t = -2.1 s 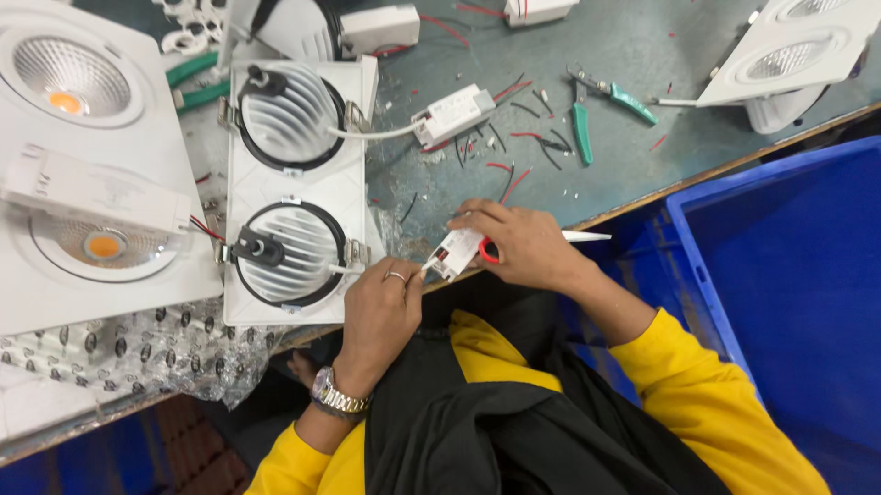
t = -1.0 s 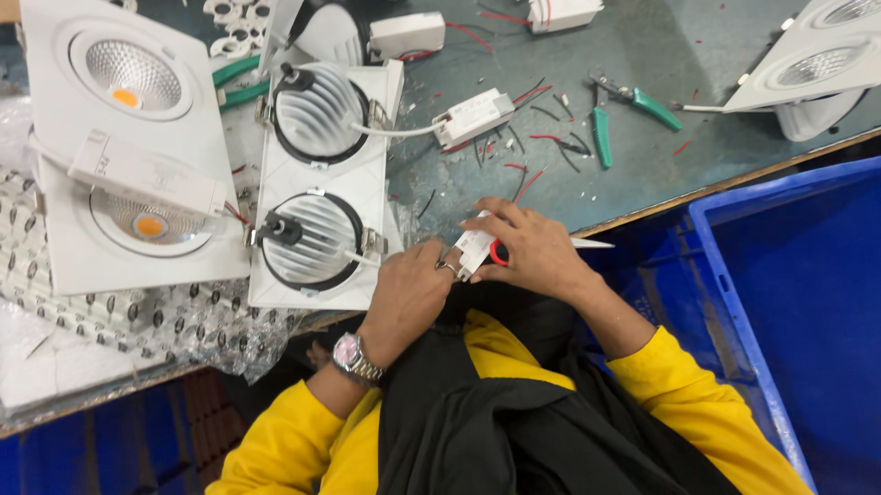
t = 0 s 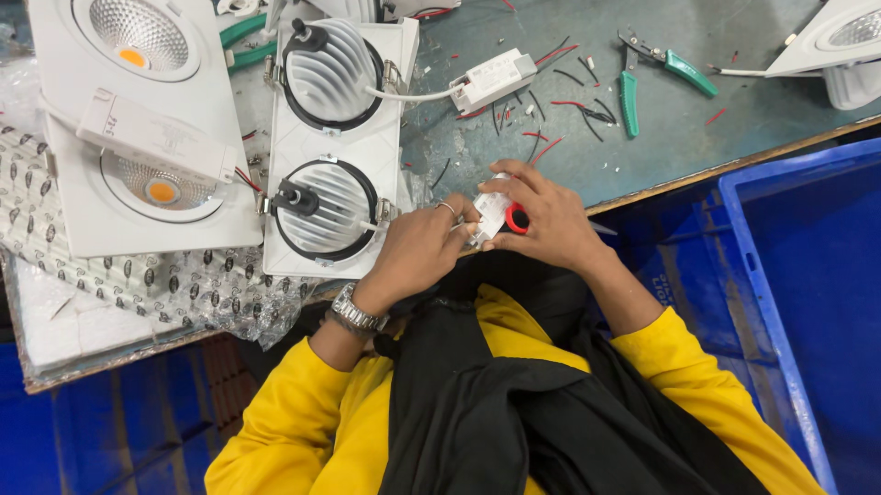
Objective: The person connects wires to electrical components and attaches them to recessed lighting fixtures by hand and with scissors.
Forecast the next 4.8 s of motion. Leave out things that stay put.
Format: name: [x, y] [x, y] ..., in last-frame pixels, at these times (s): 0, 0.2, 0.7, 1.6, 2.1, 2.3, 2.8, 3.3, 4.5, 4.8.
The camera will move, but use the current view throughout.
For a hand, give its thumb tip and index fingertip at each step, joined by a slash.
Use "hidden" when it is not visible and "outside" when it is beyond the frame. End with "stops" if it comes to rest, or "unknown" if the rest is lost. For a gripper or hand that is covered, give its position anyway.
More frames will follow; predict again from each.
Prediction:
red-handled scissors: [520, 219] [520, 218] [523, 216] [598, 108] stops
white LED driver box: [490, 216] [487, 213] [489, 202] [470, 217] [475, 220] [475, 221] [476, 225] [477, 227] [470, 207] [475, 225]
left hand: [472, 227]/[467, 219] [471, 223]/[466, 218] [474, 216]/[466, 209] [458, 214]/[453, 205] [454, 218]/[456, 217] [455, 219]/[457, 217] [454, 222]/[457, 219] [458, 225]/[457, 222] [449, 217]/[453, 211] [450, 221]/[452, 214]
right hand: [486, 248]/[487, 187] [484, 247]/[485, 188] [485, 239]/[485, 181] [469, 226]/[456, 204] [467, 221]/[463, 201] [466, 220]/[463, 202] [482, 219]/[464, 213] [484, 218]/[465, 210] [470, 206]/[473, 202] [470, 227]/[459, 216]

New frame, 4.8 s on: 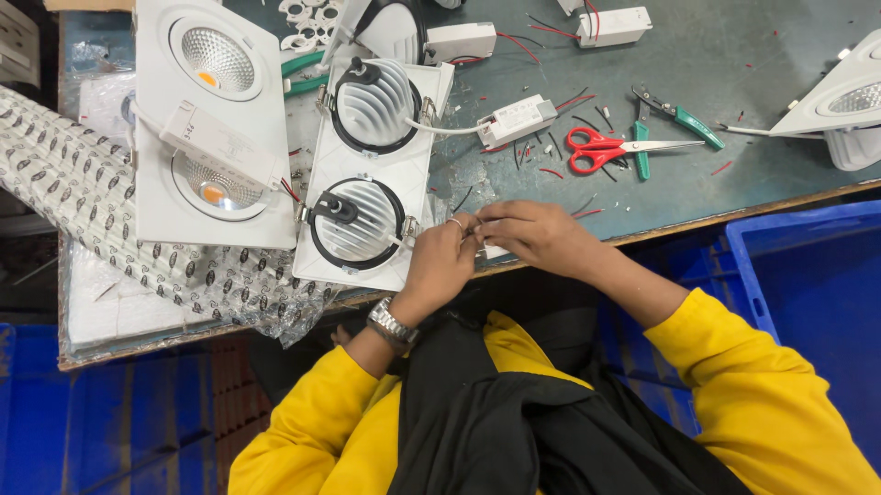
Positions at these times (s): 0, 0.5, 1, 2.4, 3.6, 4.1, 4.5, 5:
white LED driver box: [498, 241] [502, 240] [479, 203] [492, 221] [510, 194] [497, 194] [512, 191] [512, 191]
white lamp cable: [427, 246] [425, 246] [425, 242] [420, 251] [441, 231] [439, 236] [451, 236] [450, 242]
left hand: [474, 236]/[476, 230] [476, 233]/[475, 234] [471, 222]/[474, 215] [471, 233]/[469, 229] [472, 218]/[472, 217] [486, 225]/[480, 229] [495, 237]/[491, 235] [494, 246]/[491, 244]
right hand: [494, 242]/[485, 230] [491, 234]/[491, 220] [486, 209]/[487, 195] [483, 241]/[481, 202] [506, 213]/[511, 172] [499, 235]/[510, 180] [511, 241]/[505, 212] [505, 250]/[508, 238]

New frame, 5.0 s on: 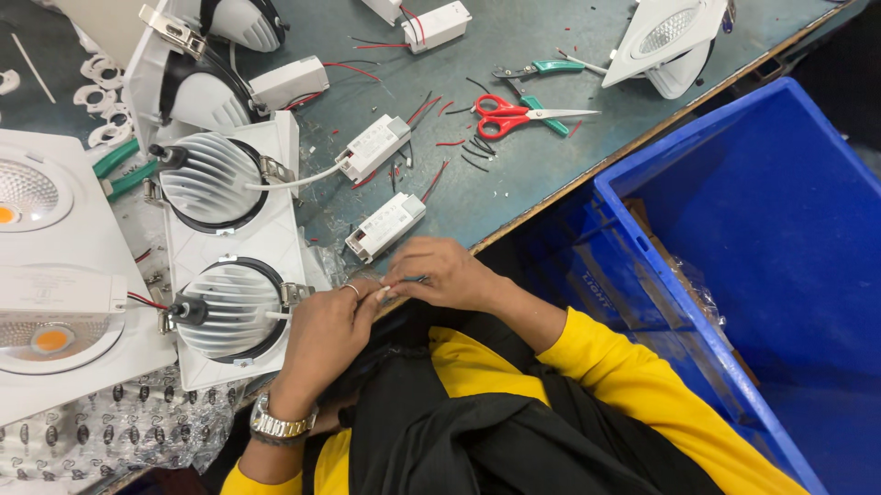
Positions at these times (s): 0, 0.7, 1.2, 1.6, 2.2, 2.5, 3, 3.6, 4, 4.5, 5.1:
white LED driver box: [385, 227] [385, 227] [385, 227] [385, 227] [385, 227] [385, 227] [385, 227] [385, 227] [385, 227] [379, 238] [375, 273]
white lamp cable: [333, 309] [333, 315] [334, 312] [340, 310] [337, 314] [331, 320] [334, 323] [334, 327] [323, 319] [314, 324] [312, 338]
left hand: [379, 294]/[379, 291] [381, 312]/[380, 303] [375, 313]/[374, 304] [384, 307]/[387, 294] [375, 300]/[373, 295] [365, 307]/[365, 301] [366, 306]/[365, 297] [379, 303]/[383, 319] [371, 289]/[372, 290] [352, 285]/[350, 285] [362, 310]/[360, 309]
right hand: [393, 293]/[390, 280] [400, 308]/[396, 300] [403, 302]/[402, 297] [405, 301]/[403, 295] [395, 286]/[395, 283] [396, 287]/[394, 284] [389, 287]/[390, 285] [394, 298]/[393, 298] [388, 276]/[379, 277] [388, 259]/[373, 232] [383, 291]/[363, 285]

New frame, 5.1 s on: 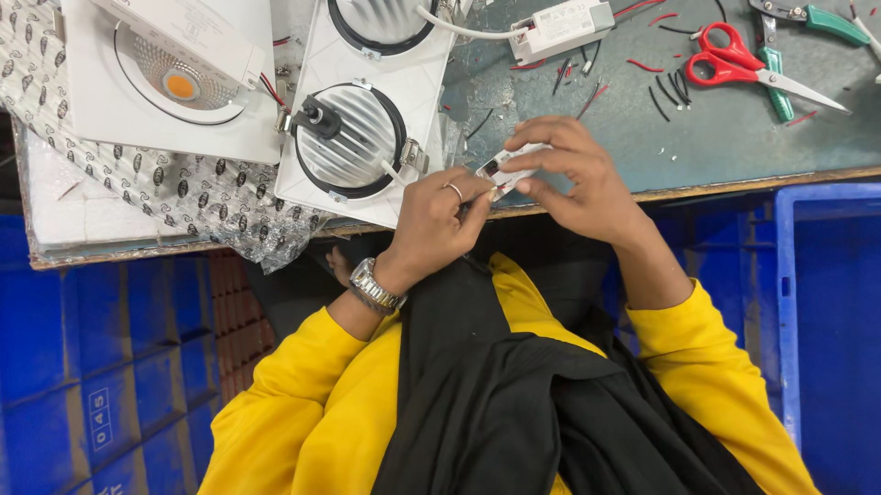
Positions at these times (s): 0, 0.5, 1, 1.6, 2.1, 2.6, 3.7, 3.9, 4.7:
left hand: [490, 194]/[489, 191] [488, 212]/[492, 205] [495, 220]/[496, 210] [496, 214]/[496, 207] [498, 225]/[496, 218] [489, 230]/[488, 223] [476, 194]/[476, 194] stops
right hand: [520, 187]/[508, 170] [523, 212]/[512, 196] [519, 200]/[521, 194] [537, 202]/[532, 191] [533, 210]/[527, 205] [532, 198]/[528, 198] [521, 204]/[515, 150] stops

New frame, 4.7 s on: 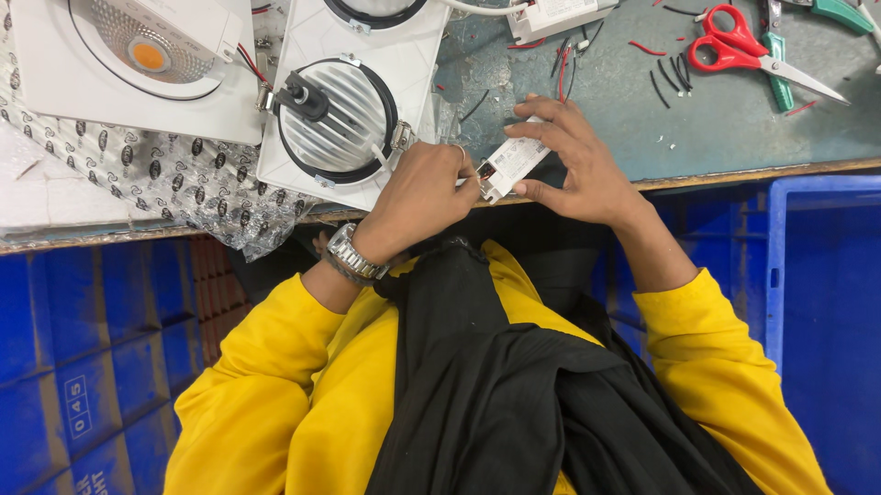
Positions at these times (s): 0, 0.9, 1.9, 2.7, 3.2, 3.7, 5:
red-handled scissors: [758, 60] [750, 57] [659, 109] [634, 120] [595, 123] [586, 133] [748, 88]
right hand: [516, 191]/[511, 133] [735, 78]/[734, 25] [715, 97]/[687, 29] [785, 109]/[683, 57] [711, 112]/[624, 67] [689, 124]/[602, 85] [813, 109]/[767, 29]

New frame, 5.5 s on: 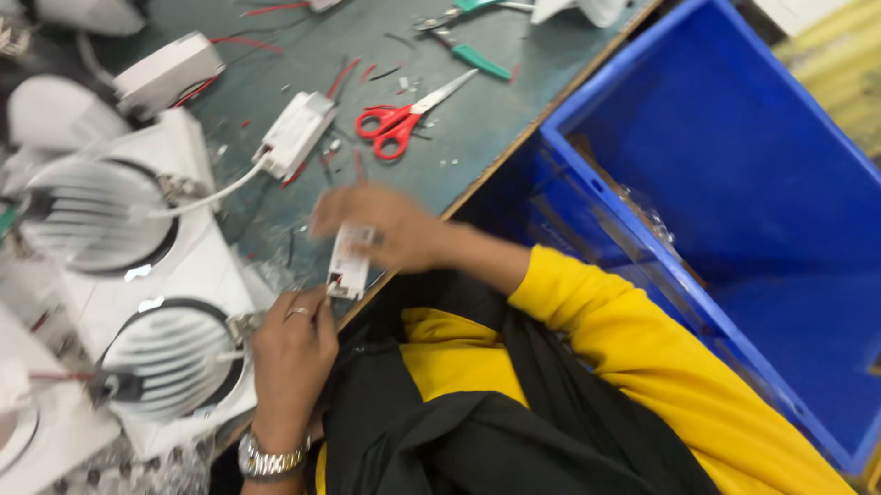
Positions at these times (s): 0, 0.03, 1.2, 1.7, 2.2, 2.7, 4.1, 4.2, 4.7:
white LED driver box: [351, 257] [350, 262] [338, 269] [332, 311] [334, 316] [344, 312] [342, 327] [341, 336] [329, 359]
white lamp cable: [268, 344] [269, 343] [276, 320] [277, 335] [272, 334] [287, 324] [257, 348] [251, 350] [244, 347]
left hand: [324, 301]/[324, 292] [325, 301]/[324, 291] [302, 303]/[298, 298] [296, 322]/[303, 312] [287, 319]/[292, 316] [311, 310]/[312, 305] [332, 339]/[324, 337] [324, 339]/[316, 335] [301, 350]/[302, 346]
right hand: [343, 252]/[323, 237] [341, 260]/[319, 246] [342, 311]/[323, 289] [343, 328]/[325, 308] [349, 324]/[334, 309] [358, 319]/[351, 308] [342, 303]/[346, 309] [355, 319]/[343, 315] [366, 344]/[339, 345]

